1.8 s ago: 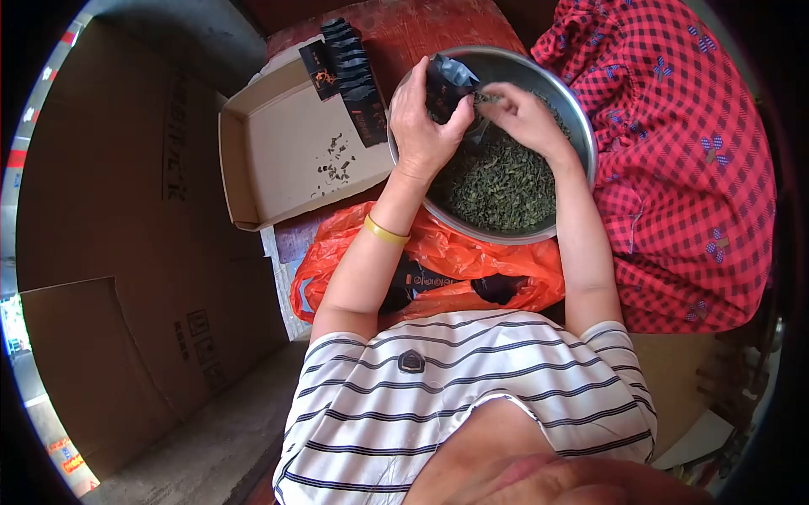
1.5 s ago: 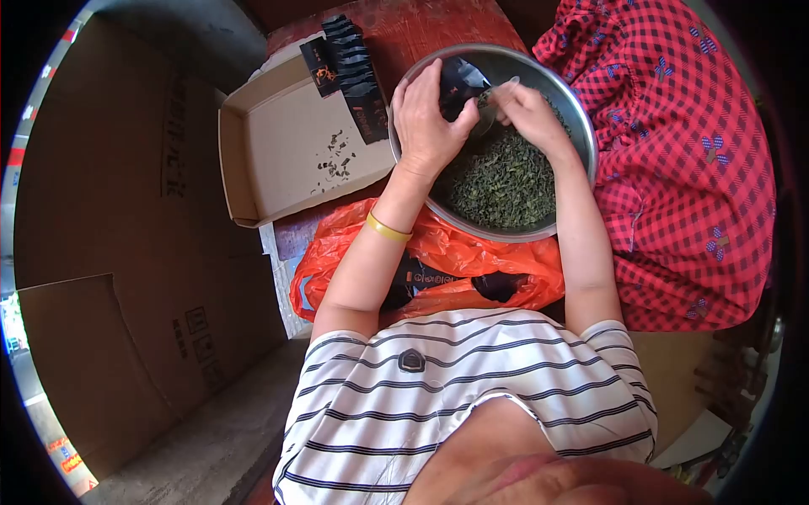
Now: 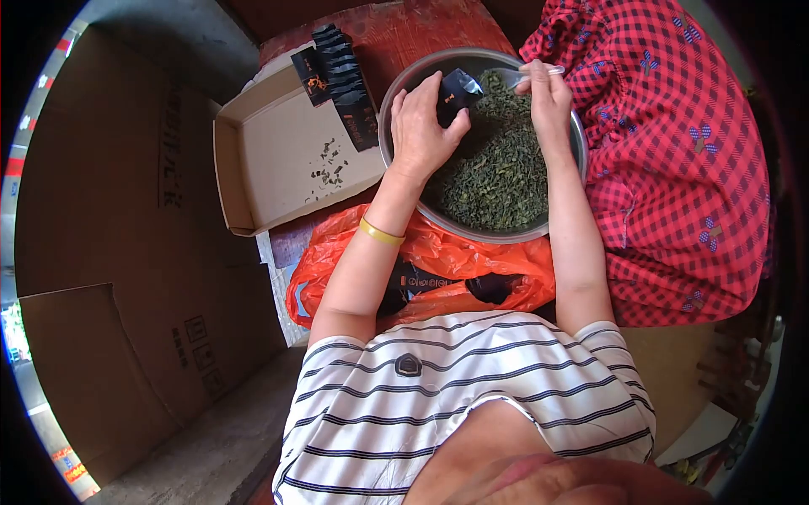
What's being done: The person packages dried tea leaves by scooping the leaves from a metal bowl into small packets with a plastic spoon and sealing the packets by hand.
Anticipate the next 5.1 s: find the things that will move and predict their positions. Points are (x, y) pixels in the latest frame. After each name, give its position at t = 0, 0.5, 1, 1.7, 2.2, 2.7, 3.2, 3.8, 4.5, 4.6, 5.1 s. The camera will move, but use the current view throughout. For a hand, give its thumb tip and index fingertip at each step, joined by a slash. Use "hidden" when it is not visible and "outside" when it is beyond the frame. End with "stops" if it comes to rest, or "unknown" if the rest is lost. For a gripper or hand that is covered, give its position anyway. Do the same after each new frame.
clear plastic spoon: (511, 78) (497, 69) (486, 106) (489, 85) (492, 98) (484, 73) (490, 83) (498, 75) (487, 73) (491, 75) (466, 137)
right hand: (536, 62)/(519, 69) (517, 69)/(516, 61) (494, 83)/(493, 95) (502, 76)/(502, 70) (503, 76)/(499, 86) (504, 79)/(503, 71) (506, 76)/(504, 71) (530, 64)/(516, 67) (513, 74)/(507, 66) (525, 67)/(516, 62) (474, 103)/(472, 76)

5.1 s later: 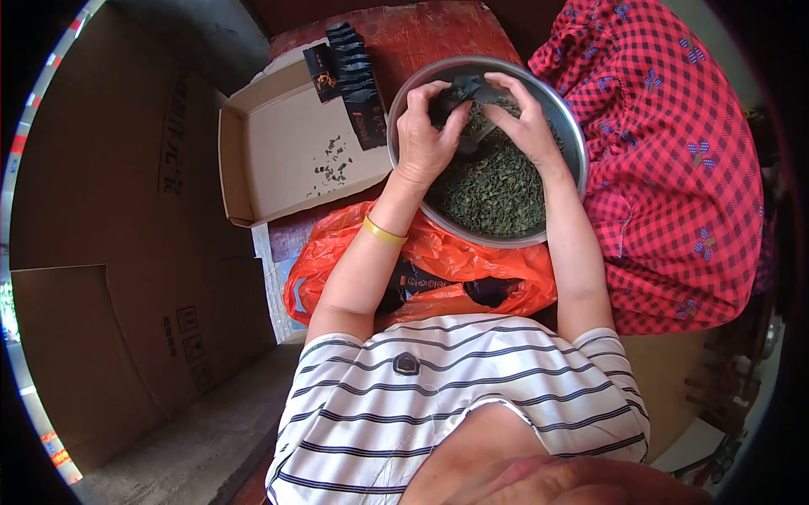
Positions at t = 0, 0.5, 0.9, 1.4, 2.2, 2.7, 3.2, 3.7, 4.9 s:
clear plastic spoon: (473, 141) (473, 141) (473, 141) (473, 141) (467, 134) (463, 129) (475, 135) (476, 134) (527, 135)
black tea packet: (460, 97) (502, 96) (489, 100) (426, 48) (321, 63) stops
left hand: (466, 108)/(441, 86) (465, 107)/(453, 83) (470, 111)/(464, 84) (405, 55)/(399, 44) (307, 65)/(306, 63) (317, 74)/(300, 69) (315, 62)/(319, 50) (499, 287)/(502, 274) (452, 94)/(457, 95)
right hand: (482, 109)/(482, 83) (497, 97)/(500, 81) (481, 122)/(477, 108) (483, 113)/(475, 93) unknown

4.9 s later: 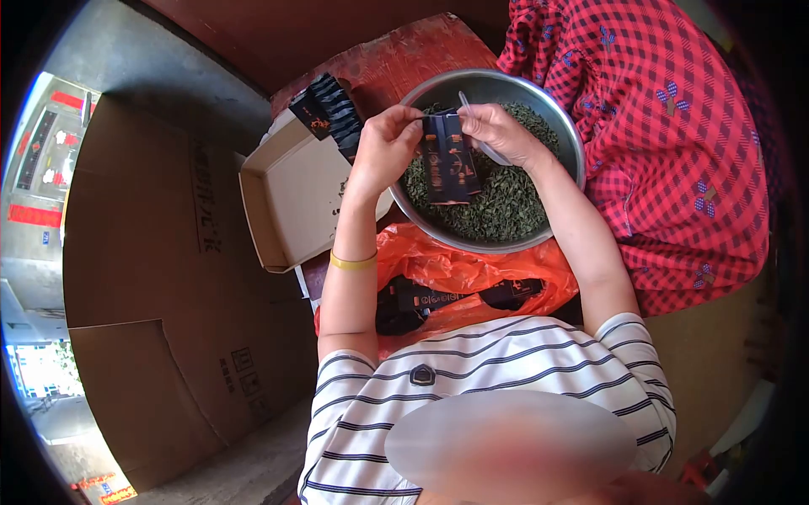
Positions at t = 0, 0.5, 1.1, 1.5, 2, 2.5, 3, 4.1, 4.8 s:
clear plastic spoon: (487, 143) (476, 137) (476, 122) (466, 106) (456, 112) (462, 136) (447, 109) (449, 111) (466, 139)
black tea packet: (445, 157) (441, 110) (497, 199) (433, 131) (437, 133) (425, 134) stops
black tea packet: (465, 167) (484, 187) (504, 211) (482, 219) stops
left hand: (419, 122)/(425, 121) (460, 135)/(409, 84) (477, 226)/(487, 174) (445, 155)/(419, 114) (449, 149)/(423, 117) (443, 144)/(417, 124) stops
right hand: (457, 121)/(445, 131) (462, 104)/(454, 106) (493, 78)/(484, 103) (481, 87)/(475, 96) (470, 98)/(464, 103) (465, 118)/(465, 124) (461, 108)/(461, 97) (462, 107)/(462, 99) (466, 116)/(467, 126)

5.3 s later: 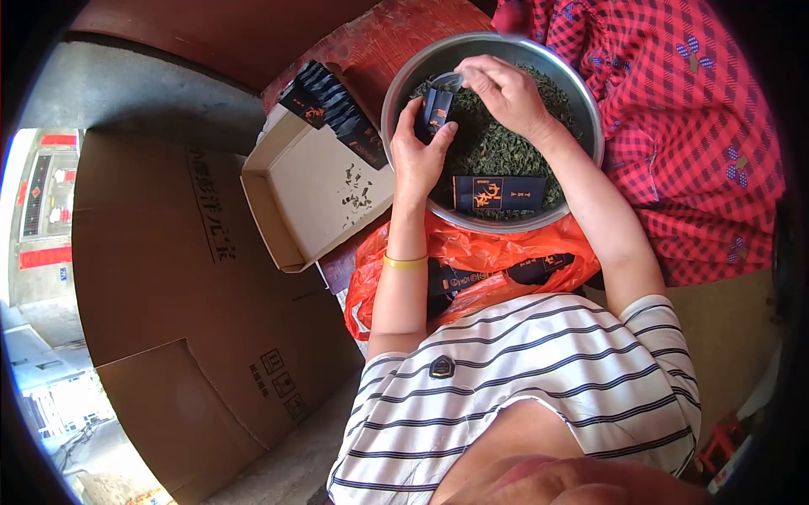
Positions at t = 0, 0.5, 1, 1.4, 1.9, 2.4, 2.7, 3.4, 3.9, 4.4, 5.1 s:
clear plastic spoon: (450, 80) (451, 87) (470, 109) (455, 75) (459, 107) (460, 70) (442, 80) (444, 97) (451, 113) (459, 120) (441, 81)
black tea packet: (435, 112) (437, 114) (429, 113) (433, 114) (425, 110) (426, 111) (428, 114) (433, 119) (403, 114) (403, 113) (423, 115)
left hand: (453, 125)/(421, 98) (454, 126)/(424, 101) (447, 123)/(421, 107) (450, 125)/(423, 105) (445, 121)/(419, 106) (445, 121)/(416, 108) (448, 125)/(419, 107) (453, 127)/(425, 107) (423, 116)/(404, 108) (424, 116)/(404, 108) (446, 124)/(416, 107)
right hand: (466, 72)/(461, 66) (469, 73)/(463, 69) (465, 87)/(469, 97) (478, 59)/(468, 60) (465, 97)/(471, 96) (483, 53)/(473, 58) (465, 77)/(459, 68) (459, 91)/(457, 83) (455, 95)/(457, 96) (459, 102)/(464, 103) (465, 82)/(459, 71)

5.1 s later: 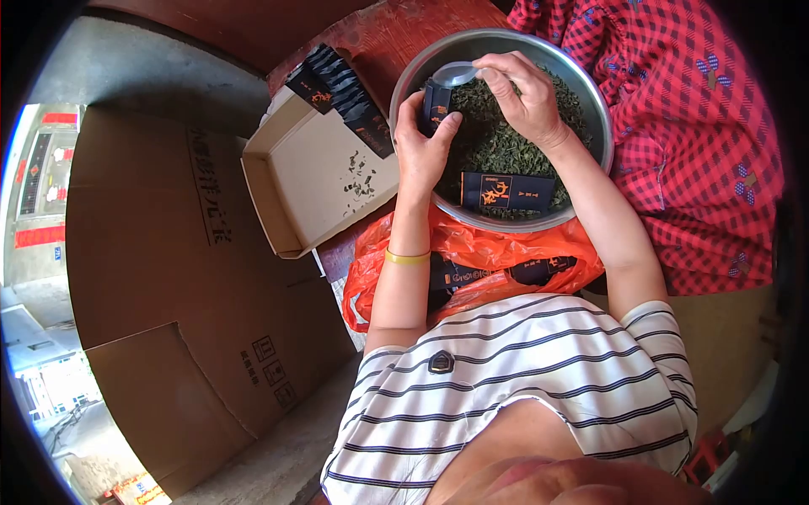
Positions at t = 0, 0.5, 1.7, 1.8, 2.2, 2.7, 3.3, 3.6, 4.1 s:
clear plastic spoon: (458, 72) (457, 90) (456, 70) (457, 80) (467, 81) (475, 114) stops
black tea packet: (435, 105) (440, 109) (437, 107) (439, 107) (418, 99) (420, 110) (294, 158) (337, 169) (318, 136)
left hand: (458, 116)/(429, 97) (462, 118)/(434, 98) (459, 118)/(429, 100) (459, 117)/(429, 99) (434, 104)/(420, 95) (439, 116)/(407, 88) (289, 127)/(266, 124) (349, 156)/(341, 147) (331, 131)/(327, 120)
right hand: (482, 75)/(477, 63) (466, 91)/(461, 82) (480, 75)/(477, 63) (476, 79)/(473, 68) (484, 63)/(483, 61) (475, 94)/(479, 91) (471, 95)/(477, 95) stops

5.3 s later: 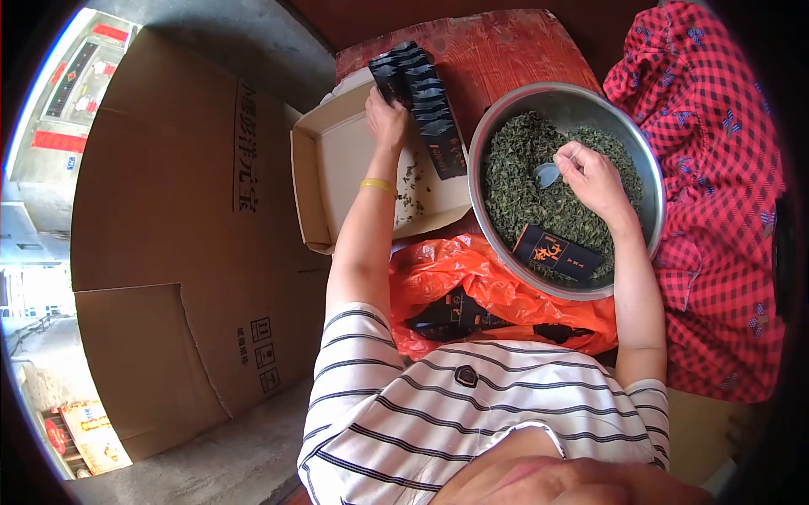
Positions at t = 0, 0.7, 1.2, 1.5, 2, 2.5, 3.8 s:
clear plastic spoon: (549, 173) (551, 169) (551, 169) (578, 153) (565, 171) hidden hidden
black tea packet: (557, 255) (576, 264) (582, 233) (550, 146) (545, 149) (557, 144) (557, 144)
left hand: (395, 99)/(377, 85) (562, 267)/(576, 246) (558, 230)/(560, 223) (520, 150)/(518, 131) (522, 154)/(520, 133) (555, 188)/(536, 140) (554, 181)/(533, 142)
right hand: (558, 157)/(562, 160) (565, 145)/(564, 154) (563, 139)/(561, 150) (592, 116)/(580, 128) (570, 133)/(579, 153) (579, 129)/(578, 149) (597, 116)/(582, 117)

